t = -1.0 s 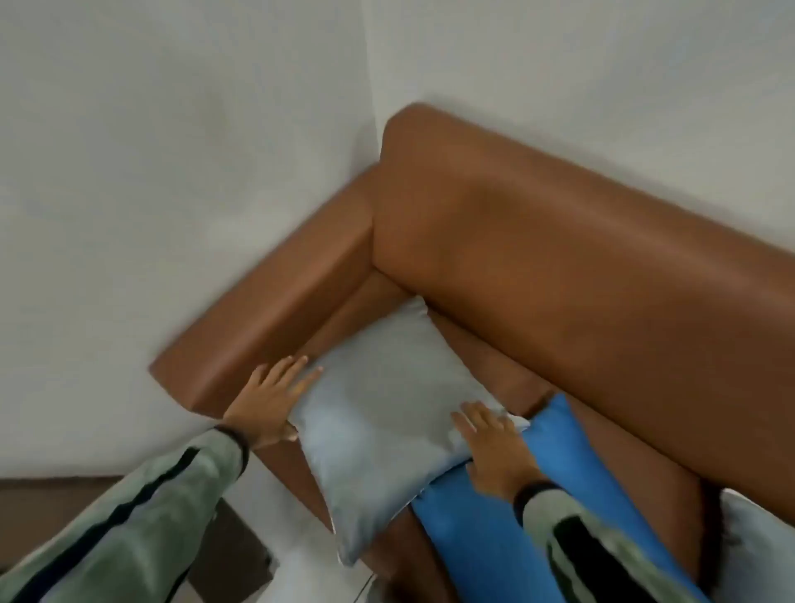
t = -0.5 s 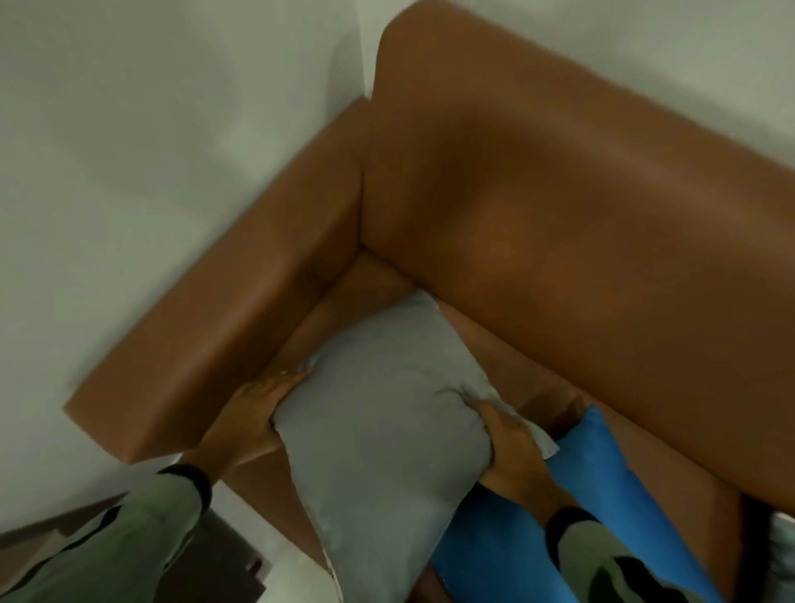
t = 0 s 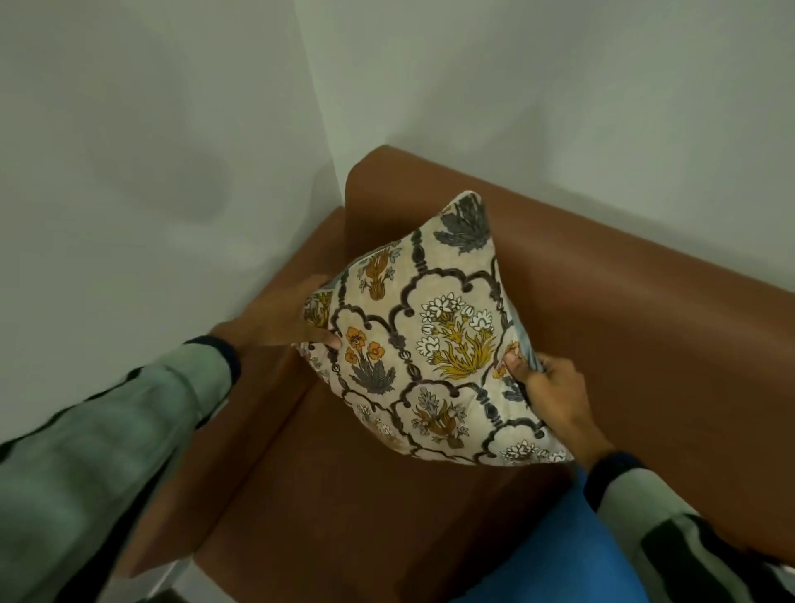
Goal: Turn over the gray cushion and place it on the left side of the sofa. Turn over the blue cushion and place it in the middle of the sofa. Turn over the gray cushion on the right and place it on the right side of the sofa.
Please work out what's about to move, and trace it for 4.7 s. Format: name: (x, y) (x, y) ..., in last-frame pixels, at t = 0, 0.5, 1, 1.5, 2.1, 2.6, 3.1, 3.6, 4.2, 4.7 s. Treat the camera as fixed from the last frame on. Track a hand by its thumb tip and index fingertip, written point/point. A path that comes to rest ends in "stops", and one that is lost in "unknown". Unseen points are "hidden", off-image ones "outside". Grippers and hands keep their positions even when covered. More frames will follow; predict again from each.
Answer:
gray and cream floral cushion: (422, 348) (425, 358) (405, 357) stops
blue cushion with fan pattern: (565, 572) (565, 572) (565, 572) outside (683, 487) (675, 504) (678, 511) stops
left hand: (343, 345)/(340, 283) (354, 376)/(344, 336) outside outside/(487, 592) (643, 545)/(584, 447) (588, 537)/(545, 462) outside outside outside outside
right hand: (507, 354)/(512, 377) (548, 394)/(567, 381) outside outside outside outside outside outside outside outside

